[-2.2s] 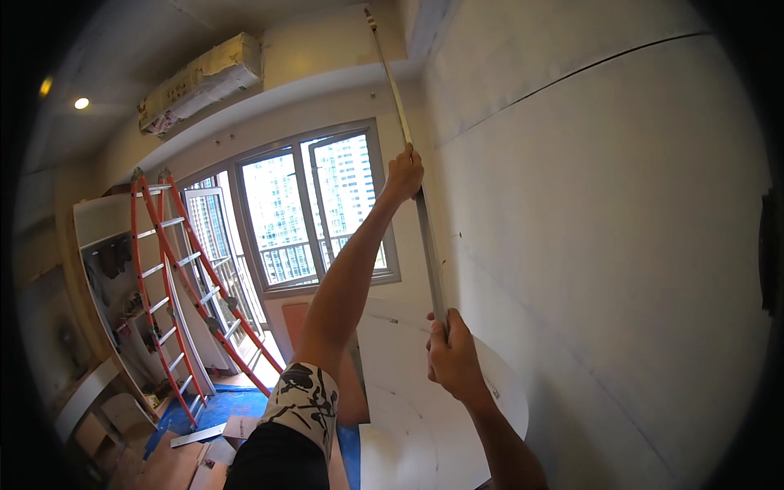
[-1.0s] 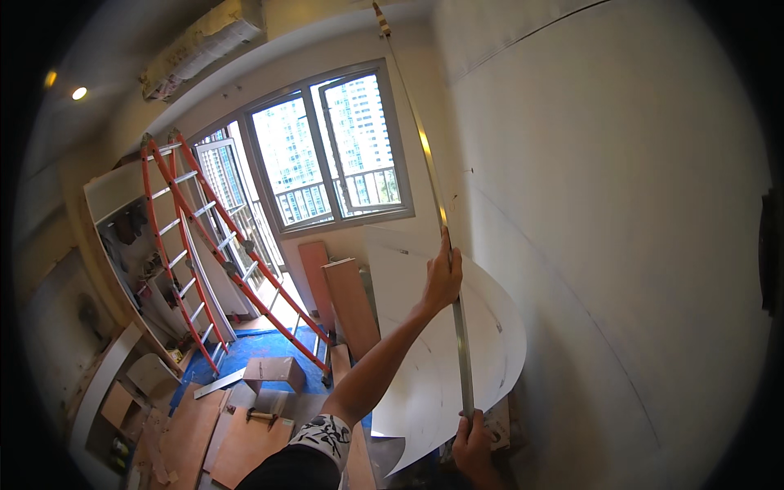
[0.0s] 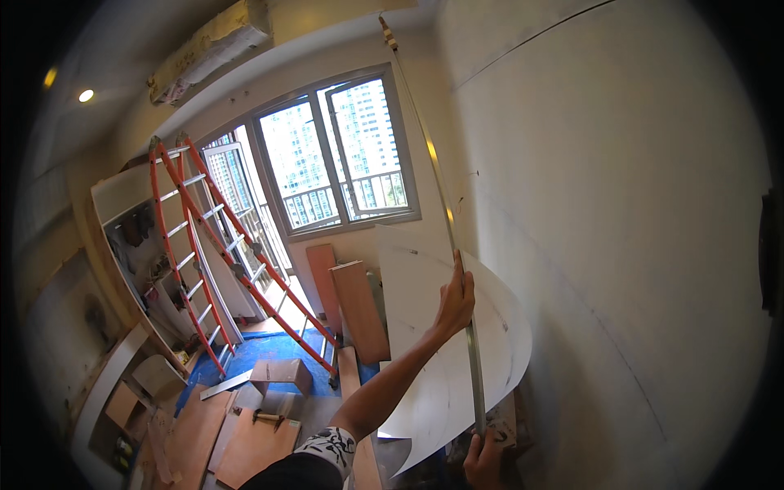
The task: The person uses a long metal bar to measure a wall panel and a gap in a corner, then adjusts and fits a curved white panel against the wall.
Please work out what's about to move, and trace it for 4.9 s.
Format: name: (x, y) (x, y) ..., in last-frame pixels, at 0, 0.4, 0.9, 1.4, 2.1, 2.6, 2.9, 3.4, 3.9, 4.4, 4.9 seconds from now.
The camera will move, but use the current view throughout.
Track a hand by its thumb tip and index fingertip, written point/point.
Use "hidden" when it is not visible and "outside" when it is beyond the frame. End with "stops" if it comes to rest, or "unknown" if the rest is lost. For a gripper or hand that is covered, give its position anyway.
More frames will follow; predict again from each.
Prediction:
long metal bar with taped tip: (452, 230) (456, 230) (448, 221) (450, 232) (408, 101) (437, 201) (433, 176) (422, 140) (432, 161) (433, 169) (424, 172)
left hand: (468, 276)/(452, 253) (471, 275)/(455, 251) (467, 262)/(450, 239) (470, 281)/(453, 256) (416, 100)/(406, 89) (457, 247)/(442, 226) (448, 209)/(434, 189) (439, 179)/(425, 159) (452, 212)/(436, 187) (444, 227)/(429, 200) (443, 235)/(428, 208)
right hand: (474, 440)/(475, 437) (477, 440)/(478, 437) (477, 429)/(477, 425) (477, 442)/(477, 441) (429, 253)/(430, 252) (462, 397)/(465, 395) (466, 369)/(467, 366) (448, 301)/(450, 297) (463, 336)/(462, 330) (450, 344)/(455, 339) (453, 354)/(456, 349)

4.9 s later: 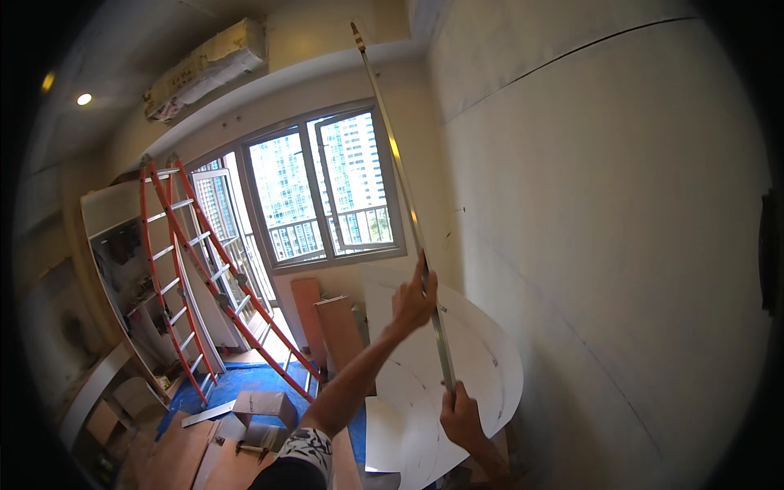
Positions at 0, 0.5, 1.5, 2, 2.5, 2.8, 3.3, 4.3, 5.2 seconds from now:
long metal bar with taped tip: (413, 214) (384, 207) (366, 213) (365, 262) (421, 254) (440, 248) (500, 173) (505, 139) (493, 114)
left hand: (432, 276)/(416, 250) (398, 264)/(385, 239) (378, 269)/(366, 245) (382, 309)/(366, 289) (437, 289)/(416, 267) (454, 276)/(438, 255) (495, 197)/(506, 166) (500, 143)/(487, 121) (487, 121)/(475, 100)
right hand: (444, 393)/(447, 387) (407, 378)/(413, 371) (382, 381)/(390, 370) (407, 468)/(412, 465) (445, 468)/(448, 464) (468, 447)/(464, 450) (554, 330)/(552, 347) (558, 266)/(551, 233) (549, 243)/(538, 211)

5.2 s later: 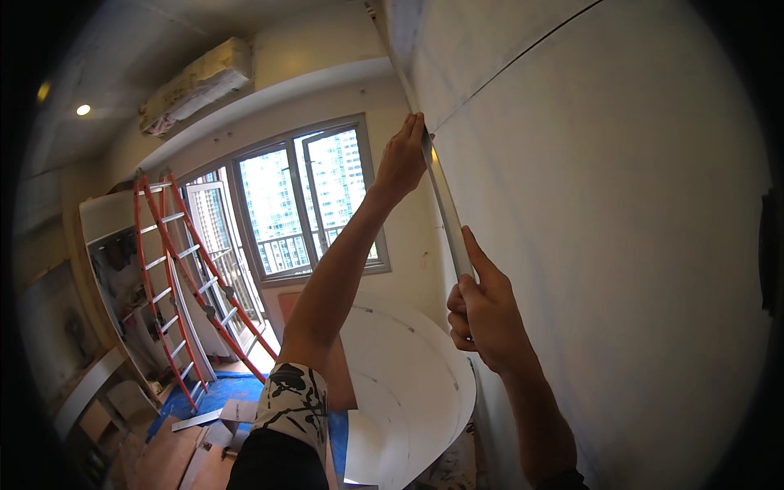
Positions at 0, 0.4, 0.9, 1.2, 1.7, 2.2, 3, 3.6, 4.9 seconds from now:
long metal bar with taped tip: (424, 135) (434, 221) (407, 159) (434, 227) (430, 241) (416, 214) (420, 231) (432, 295) (409, 283)
left hand: (431, 140)/(420, 119) (448, 254)/(438, 227) (413, 179)/(408, 153) (447, 256)/(438, 227) (441, 287)/(432, 257) (429, 255)/(418, 226) (435, 282)/(425, 254) (453, 358)/(441, 332) (409, 274)/(418, 276)
right hand: (467, 276)/(467, 238) (474, 410)/(478, 373) (440, 319)/(446, 276) (464, 418)/(471, 376) (455, 440)/(466, 399) (449, 412)/(458, 363) (447, 424)/(459, 384) outside/(469, 462) outside/(450, 488)

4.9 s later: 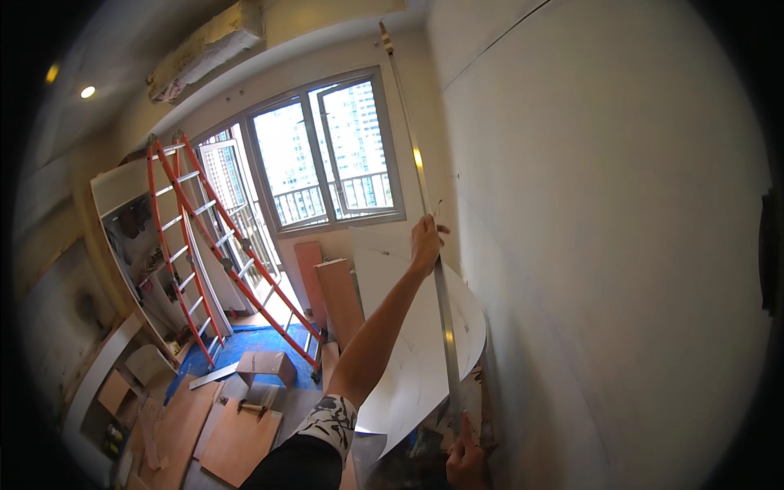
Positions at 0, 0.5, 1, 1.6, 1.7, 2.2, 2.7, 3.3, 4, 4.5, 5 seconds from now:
long metal bar with taped tip: (429, 220) (445, 234) (450, 217) (449, 216) (446, 215) (443, 206) (429, 195) (408, 174) (425, 155) (402, 126) (377, 104)
left hand: (429, 213)/(437, 217) (447, 242)/(455, 252) (452, 222)/(460, 235) (455, 223)/(459, 239) (454, 226)/(456, 243) (445, 208)/(469, 226) (430, 191)/(452, 212) (412, 211)/(424, 192) (441, 192)/(437, 165) (426, 156)/(413, 135) (395, 125)/(384, 107)
right hand: (462, 444)/(458, 430) (463, 466)/(465, 445) (468, 456)/(475, 432) (471, 455)/(477, 433) (472, 455)/(478, 433) (479, 454)/(488, 436) (442, 429)/(456, 413) (434, 371)/(448, 352) (443, 313)/(457, 293) (418, 269)/(432, 247) (383, 239)/(397, 214)

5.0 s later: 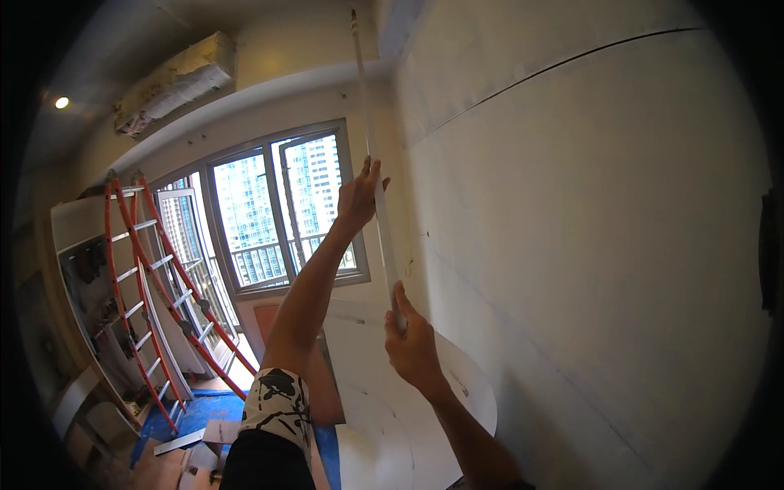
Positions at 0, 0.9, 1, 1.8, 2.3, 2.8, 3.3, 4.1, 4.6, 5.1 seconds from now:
long metal bar with taped tip: (371, 159) (346, 209) (353, 212) (354, 262) (341, 231) (341, 194) (368, 290) (373, 261) (364, 218) (341, 166)
left hand: (384, 183)/(371, 162) (351, 234)/(345, 207) (357, 249)/(351, 220) (357, 312)/(355, 284) (340, 271)/(347, 242) (341, 231)/(345, 198) (363, 354)/(371, 323) (367, 315)/(373, 280) (362, 256)/(365, 223) (339, 204)/(350, 167)
right hand: (387, 315)/(399, 285) (347, 367)/(356, 339) (352, 382)/(361, 353) (361, 448)/(369, 423) (350, 406)/(360, 379) (351, 359)/(361, 331) (383, 474)/(391, 452) (390, 447)/(398, 422) (375, 394)/(384, 367) (353, 322)/(363, 295)

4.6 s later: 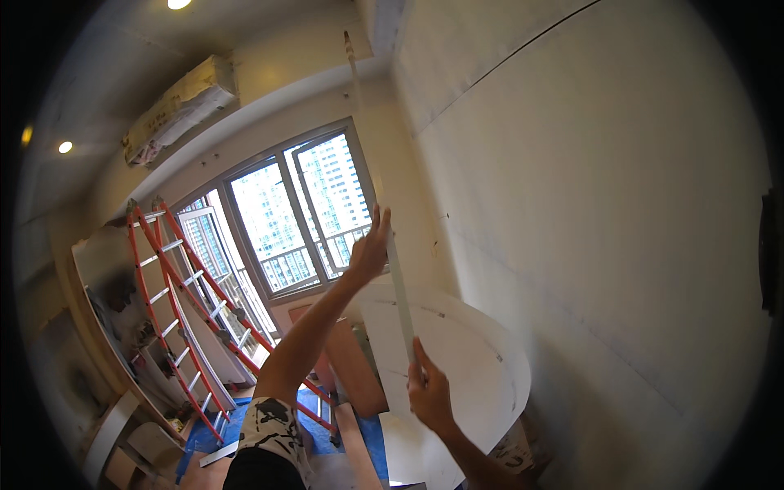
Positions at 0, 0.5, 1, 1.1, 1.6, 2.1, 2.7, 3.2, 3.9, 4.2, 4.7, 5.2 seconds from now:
long metal bar with taped tip: (381, 203) (353, 160) (398, 269) (400, 273) (405, 274) (408, 278) (406, 274) (405, 277) (398, 240) (399, 277) (411, 318) (438, 355)
left hand: (384, 240)/(382, 209) (356, 195)/(362, 160) (416, 331)/(408, 305) (420, 338)/(412, 313) (425, 340)/(416, 314) (429, 343)/(420, 317) (426, 342)/(418, 315) (425, 343)/(419, 319) (418, 280)/(408, 253) (417, 339)/(410, 315) (428, 359)/(428, 340) (460, 426)/(468, 407)
right hand: (411, 365)/(417, 337) (383, 299)/(389, 273) (431, 446)/(438, 424) (437, 452)/(443, 431) (445, 456)/(450, 435) (451, 460)/(456, 438) (448, 462)/(451, 442) (448, 463)/(450, 443) (445, 418)/(449, 393) (439, 463)/(443, 442) (440, 481)/(450, 460) outside

